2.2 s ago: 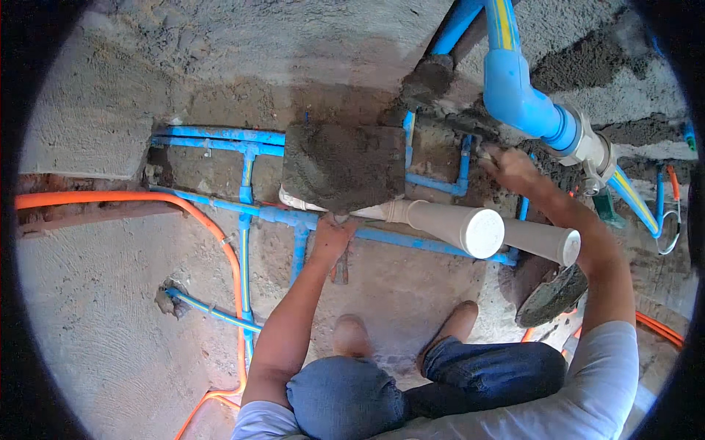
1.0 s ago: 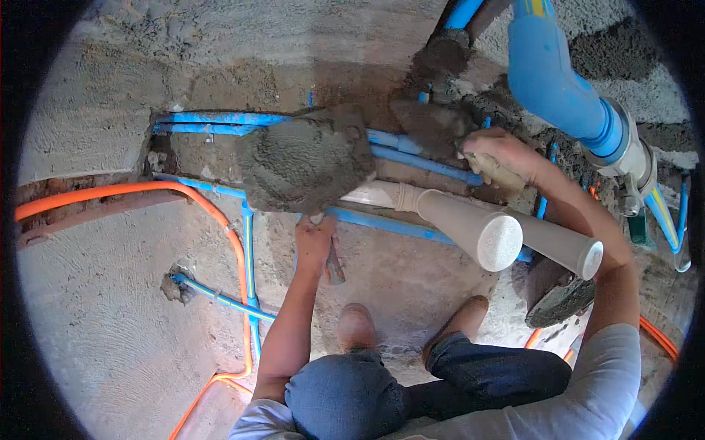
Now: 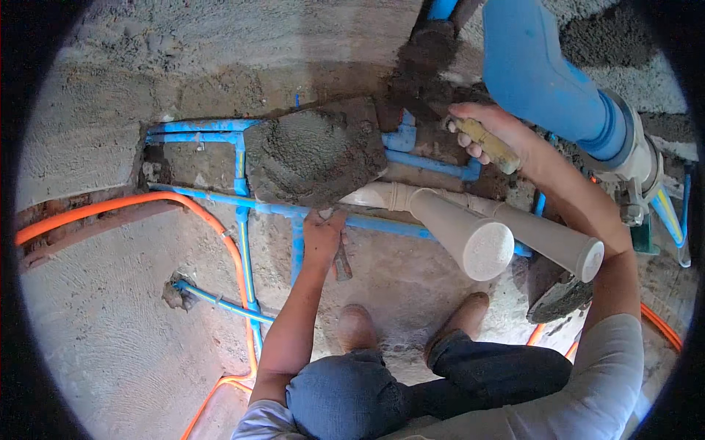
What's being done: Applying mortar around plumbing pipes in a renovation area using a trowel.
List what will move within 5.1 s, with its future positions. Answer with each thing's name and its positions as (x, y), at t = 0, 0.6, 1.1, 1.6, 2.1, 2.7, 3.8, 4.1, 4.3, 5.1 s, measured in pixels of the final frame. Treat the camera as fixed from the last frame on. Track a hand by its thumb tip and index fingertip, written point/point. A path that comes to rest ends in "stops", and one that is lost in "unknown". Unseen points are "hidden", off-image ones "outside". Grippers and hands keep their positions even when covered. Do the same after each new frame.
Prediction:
rectangular mortar board with orange handle: (315, 154) (346, 148) (350, 150) (351, 148) (354, 137) (325, 142) (253, 148) (249, 146) (214, 154) (272, 133)
pointed trowel with wooden handle: (438, 119) (439, 126) (465, 128) (469, 106) (459, 83) (439, 109) (259, 155) (245, 121) (286, 114) (243, 143)
left hand: (343, 213)/(338, 216) (360, 210)/(354, 206) (363, 209)/(355, 211) (363, 207)/(360, 207) (366, 200)/(361, 200) (326, 221)/(314, 215) (291, 235)/(282, 231) (311, 226)/(304, 221) (290, 217)/(283, 222) (323, 209)/(301, 193)
right hand: (456, 109)/(457, 132) (465, 148)/(466, 125) (485, 129)/(486, 143) (496, 126)/(498, 124) (509, 126)/(507, 93) (497, 144)/(494, 110) (334, 198)/(338, 165) (298, 214)/(315, 176) (339, 177)/(337, 118) (312, 242)/(308, 169)

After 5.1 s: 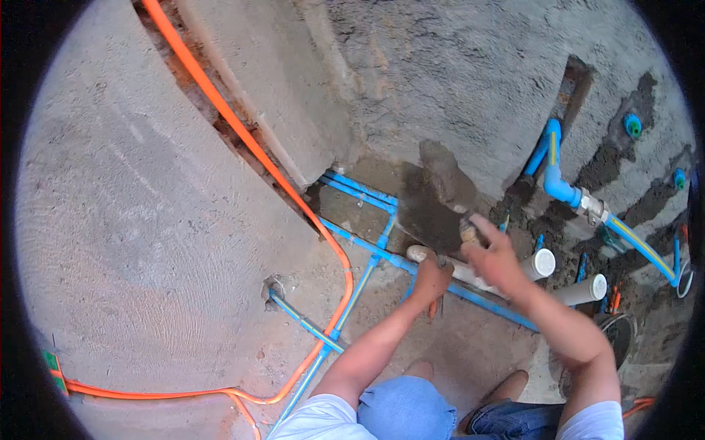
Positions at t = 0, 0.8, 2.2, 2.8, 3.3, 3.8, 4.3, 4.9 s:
rectangular mortar board with orange handle: (434, 209) (478, 215) (494, 203) (492, 202) (492, 202) (488, 199) (437, 207) (480, 345)
pointed trowel with wooden handle: (454, 194) (572, 232) (563, 196) (558, 199) (567, 194) (596, 238) (644, 311) (612, 355)
left hand: (447, 263)/(434, 252) (479, 262)/(469, 262) (497, 247)/(493, 247) (493, 249)/(490, 246) (495, 246)/(490, 246) (487, 246)/(479, 247) (426, 256)/(421, 256) (441, 358)/(434, 344)
right hand: (469, 247)/(473, 218) (584, 271)/(585, 252) (596, 219)/(585, 215) (576, 227)/(578, 212) (583, 229)/(581, 222) (600, 250)/(599, 251) (625, 346)/(635, 335) (602, 373)/(602, 377)

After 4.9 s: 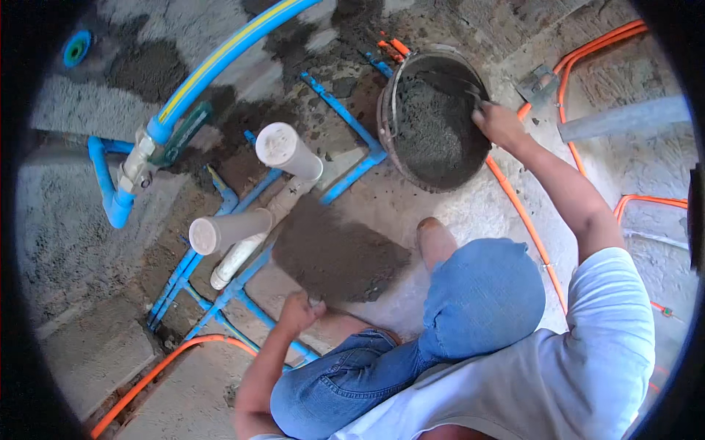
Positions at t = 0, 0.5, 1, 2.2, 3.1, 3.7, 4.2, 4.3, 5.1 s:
rectangular mortar board with orange handle: (336, 253) (375, 197) (378, 202) (284, 279) (204, 299) (205, 290) (179, 294) (181, 292) (180, 270)
pointed trowel with wooden handle: (465, 92) (441, 144) (433, 163) (344, 251) (175, 264) (182, 305) (180, 317) (174, 312) (161, 266)
left hand: (324, 306)/(310, 304) (348, 250)/(331, 243) (356, 253)/(339, 251) (323, 310)/(327, 316) (250, 309)/(252, 310) (256, 306)/(255, 308) (225, 300)/(230, 306) (227, 304)/(233, 308) (232, 292)/(232, 292)
right hand: (477, 117)/(483, 118) (465, 155)/(472, 154) (447, 178)/(451, 189) (380, 247)/(400, 247) (206, 287)/(222, 283) (200, 303)/(202, 287) (206, 320)/(215, 306) (203, 316)/(198, 298) (193, 250)/(156, 249)

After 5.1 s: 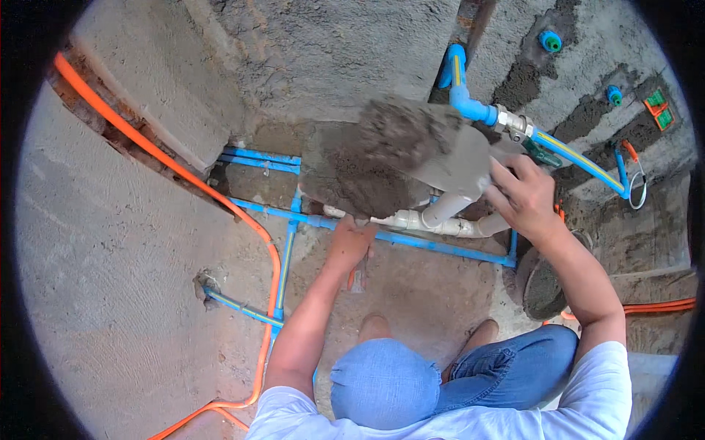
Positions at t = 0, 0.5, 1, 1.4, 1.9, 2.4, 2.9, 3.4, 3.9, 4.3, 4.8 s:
rectangular mortar board with orange handle: (359, 167) (397, 149) (399, 149) (398, 157) (393, 160) (402, 149) (404, 156) (405, 152) (392, 163) (381, 166) (314, 164)
pointed trowel with wooden handle: (449, 159) (555, 219) (565, 212) (518, 168) (447, 112) (450, 106) (460, 109) (474, 101) (514, 154) (462, 142) (364, 191)
left hand: (374, 227)/(367, 227) (400, 200)/(390, 204) (397, 196)/(393, 202) (397, 202)/(396, 210) (397, 204)/(395, 209) (408, 196)/(406, 200) (404, 205)/(401, 214) (409, 198)/(404, 201) (402, 207)/(397, 214) (399, 212)/(393, 217) (355, 184)/(357, 186)
right hand: (489, 187)/(490, 159) (574, 246)/(580, 224) (579, 234)/(584, 215) (523, 172)/(525, 160) (452, 151)/(449, 140) (468, 171)/(464, 158) (481, 148)/(478, 140) (490, 146)/(490, 155) (531, 180)/(536, 171) (489, 169)/(492, 157) (410, 211)/(415, 196)

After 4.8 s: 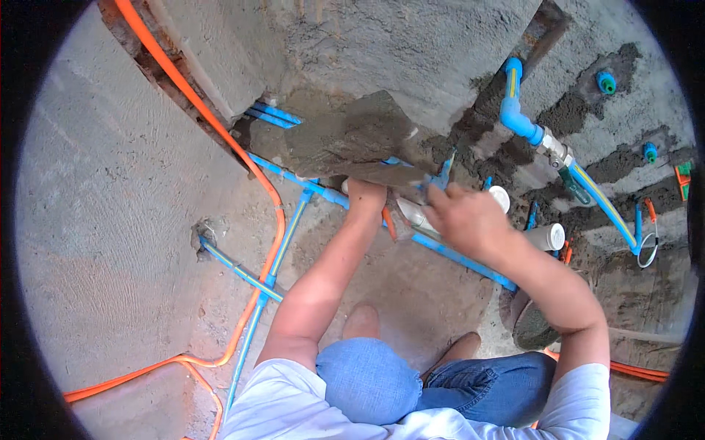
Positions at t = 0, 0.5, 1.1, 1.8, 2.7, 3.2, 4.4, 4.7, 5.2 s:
rectangular mortar board with orange handle: (347, 137) (357, 147) (381, 104) (447, 116) (458, 117) (348, 154) (463, 298) (475, 297) (473, 300)
pointed trowel with wooden handle: (394, 176) (408, 145) (469, 128) (559, 80) (570, 151) (462, 167) (540, 325) (557, 318) (562, 306)
left hand: (384, 168)/(385, 170) (371, 216)/(359, 217) (365, 199)/(340, 192) (428, 176)/(421, 170) (449, 173)/(441, 170) (334, 222)/(328, 218) (422, 300)/(426, 291) (436, 299)/(436, 287) (435, 305)/(431, 290)
right hand: (436, 208)/(444, 194) (452, 181)/(459, 165) (511, 175)/(523, 152) (598, 134)/(604, 129) (579, 204)/(586, 193) (497, 203)/(505, 184) (537, 349)/(535, 351) (553, 341)/(551, 342) (555, 322)/(555, 326)

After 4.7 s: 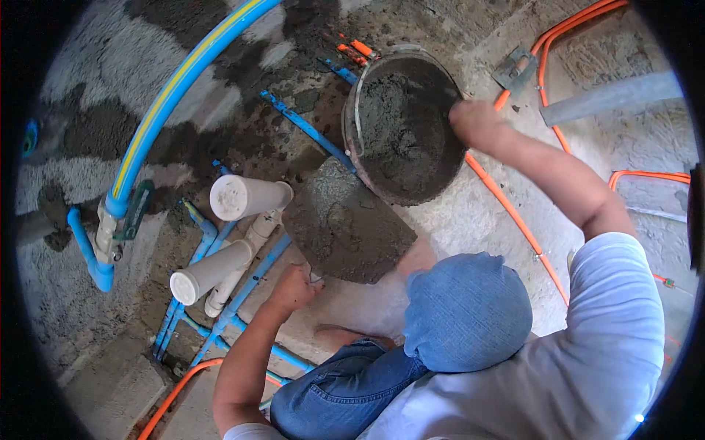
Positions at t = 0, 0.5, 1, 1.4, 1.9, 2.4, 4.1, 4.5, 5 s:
rectangular mortar board with orange handle: (346, 223) (350, 223) (350, 221) (353, 221) (330, 256) (291, 305) (158, 341) (156, 321) (127, 254)
pointed trowel with wooden handle: (436, 108) (424, 91) (425, 157) (396, 171) (425, 164) (338, 265) (138, 376) (88, 331) (41, 174)
left hand: (323, 284)/(313, 274) (331, 283)/(315, 279) (332, 284)/(321, 277) (335, 283)/(322, 278) (324, 314)/(315, 309) (328, 343)/(320, 339) (211, 359)/(207, 360) (209, 335)/(211, 336) (180, 269)/(181, 276)
right hand: (465, 130)/(466, 130) (440, 114)/(448, 112) (451, 171)/(460, 167) (412, 181)/(419, 192) (453, 180)/(460, 194) (370, 259)/(390, 259) (138, 358)/(120, 361) (113, 325)/(89, 326) (62, 163)/(76, 142)

